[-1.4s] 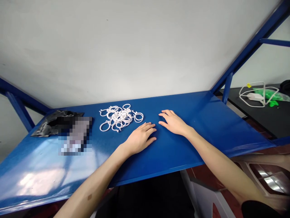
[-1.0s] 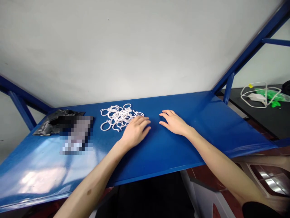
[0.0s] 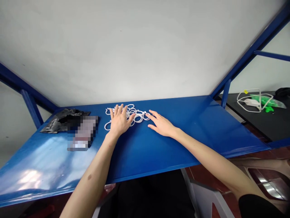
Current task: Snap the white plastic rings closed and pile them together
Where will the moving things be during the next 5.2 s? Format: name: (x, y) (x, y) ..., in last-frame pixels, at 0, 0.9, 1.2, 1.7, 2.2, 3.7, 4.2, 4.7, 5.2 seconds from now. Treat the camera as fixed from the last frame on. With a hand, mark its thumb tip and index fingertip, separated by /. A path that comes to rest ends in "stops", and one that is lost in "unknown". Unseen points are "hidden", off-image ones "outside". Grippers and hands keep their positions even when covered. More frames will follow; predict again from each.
white plastic ring: hidden hidden (142, 118) (153, 122) (152, 121) (165, 117) (174, 115) (184, 112) (184, 112)
white plastic ring: hidden hidden hidden hidden hidden hidden hidden (157, 120) (154, 126)
left hand: (134, 114)/(127, 106) (131, 111)/(131, 115) (139, 111)/(138, 117) (149, 120)/(148, 118) (153, 123)/(151, 126) (144, 120)/(145, 117) (146, 121)/(148, 121) (151, 122)/(150, 119) (151, 124)/(151, 127)
right hand: (149, 125)/(145, 115) (154, 126)/(152, 119) (152, 124)/(150, 118) (153, 122)/(152, 121) (154, 121)/(153, 119) (164, 114)/(164, 116) (169, 109)/(168, 109) (157, 118)/(155, 116) (152, 124)/(150, 125)

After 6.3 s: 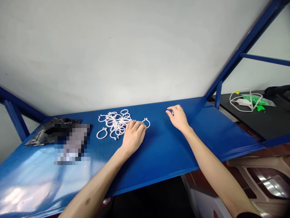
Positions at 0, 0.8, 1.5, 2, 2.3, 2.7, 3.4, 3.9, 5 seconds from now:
white plastic ring: (146, 124) (148, 126) (146, 132) (169, 114) (172, 113) (171, 116) stops
white plastic ring: hidden hidden hidden hidden hidden (139, 126) (147, 129) (147, 134) (173, 115)
white plastic ring: hidden hidden hidden hidden hidden hidden hidden (132, 125) (145, 127)
left hand: (144, 128)/(146, 128) (144, 127)/(144, 126) (143, 129)/(144, 132) (136, 127)/(135, 123) (136, 128)/(134, 129) (142, 130)/(140, 131) (143, 127)/(143, 127) (143, 132)/(145, 134) (146, 132)/(146, 134)
right hand: (167, 111)/(166, 110) (151, 124)/(147, 122) (147, 130)/(144, 131) (169, 111)/(167, 110) (168, 112)/(169, 109) (149, 127)/(147, 124) (148, 127)/(147, 127) (147, 132)/(147, 135) (149, 125)/(149, 128)

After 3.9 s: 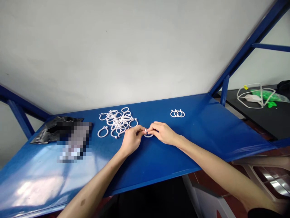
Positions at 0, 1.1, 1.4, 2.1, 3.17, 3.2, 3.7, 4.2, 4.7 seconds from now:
white plastic ring: (148, 133) (176, 113) (176, 113) (176, 113) hidden hidden hidden hidden hidden
white plastic ring: (133, 123) (146, 125) (147, 125) (148, 132) (173, 113) stops
white plastic ring: hidden hidden hidden hidden (130, 119) (130, 119) (145, 127) (145, 126) (147, 124)
left hand: (144, 130)/(146, 132) (148, 131)/(147, 132) (147, 130)/(147, 131) (143, 129)/(146, 131) (131, 120)/(132, 118) (131, 120)/(132, 118) (144, 123)/(144, 122) (145, 123)/(141, 125) (144, 123)/(145, 122)
right hand: (148, 131)/(148, 133) (150, 124)/(150, 126) (151, 125)/(147, 124) (148, 130)/(147, 132) (173, 107)/(173, 108) (173, 107)/(173, 108) (148, 128)/(147, 124) (146, 130)/(148, 124) (150, 124)/(148, 122)

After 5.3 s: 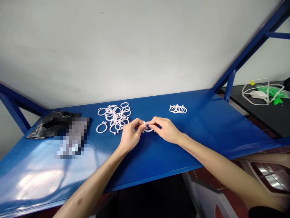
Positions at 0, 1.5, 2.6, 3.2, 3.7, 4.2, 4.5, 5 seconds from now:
white plastic ring: (148, 127) (173, 108) (172, 108) (172, 108) (172, 108) hidden hidden hidden
white plastic ring: hidden (134, 113) (152, 126) (149, 124) (149, 128) (181, 104) (182, 107) (183, 107)
left hand: (145, 123)/(145, 127) (130, 114)/(132, 109) (150, 123)/(149, 123) (148, 121)/(147, 120) (149, 124)/(148, 123) (135, 124)/(133, 123) (131, 122)/(133, 119) (131, 117)/(134, 115)
right hand: (150, 125)/(148, 127) (170, 103)/(169, 104) (149, 122)/(149, 125) (151, 121)/(150, 121) (149, 125)/(148, 128) (184, 101)/(182, 103) (184, 105)/(184, 105) (184, 101)/(185, 101)

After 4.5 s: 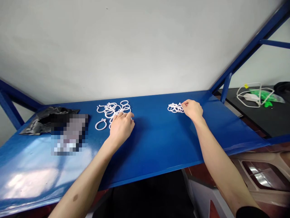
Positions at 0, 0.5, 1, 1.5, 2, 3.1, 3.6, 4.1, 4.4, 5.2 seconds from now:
white plastic ring: hidden (133, 117) (143, 116) (148, 118) (148, 118) (159, 113) (178, 105) (176, 103) stops
white plastic ring: hidden hidden hidden hidden hidden hidden hidden (130, 120) (134, 119) (148, 119)
left hand: (131, 120)/(133, 117) (131, 115)/(134, 113) (139, 114)/(137, 116) (148, 124)/(150, 126) (152, 126)/(152, 127) (143, 120)/(142, 119) (133, 123)/(133, 122) (132, 122)/(131, 125) (135, 121)/(134, 122) (150, 127)/(151, 128)
right hand: (183, 104)/(182, 105) (183, 101)/(183, 101) (146, 124)/(146, 118) (151, 114)/(150, 115) (150, 117)/(147, 119) (158, 110)/(157, 112) (181, 103)/(179, 104) (181, 100)/(180, 102) (182, 100)/(179, 102) (151, 118)/(149, 114)

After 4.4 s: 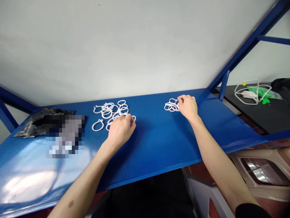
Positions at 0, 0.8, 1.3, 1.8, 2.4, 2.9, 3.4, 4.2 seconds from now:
white plastic ring: (132, 119) (146, 118) (147, 119) (146, 126) (175, 100) (173, 102) hidden hidden
white plastic ring: hidden hidden hidden hidden hidden hidden (138, 119) (142, 127)
left hand: (132, 121)/(132, 122) (148, 126)/(149, 127) (143, 118)/(143, 117) (141, 123)/(144, 125) (124, 113)/(123, 111) (127, 118)/(126, 121) (134, 115)/(133, 118) (135, 114)/(134, 117)
right hand: (180, 99)/(177, 100) (149, 118)/(147, 114) (150, 117)/(146, 115) (146, 124)/(144, 127) (176, 98)/(175, 99) (175, 99)/(175, 100) (148, 118)/(145, 115) (145, 126)/(147, 125)

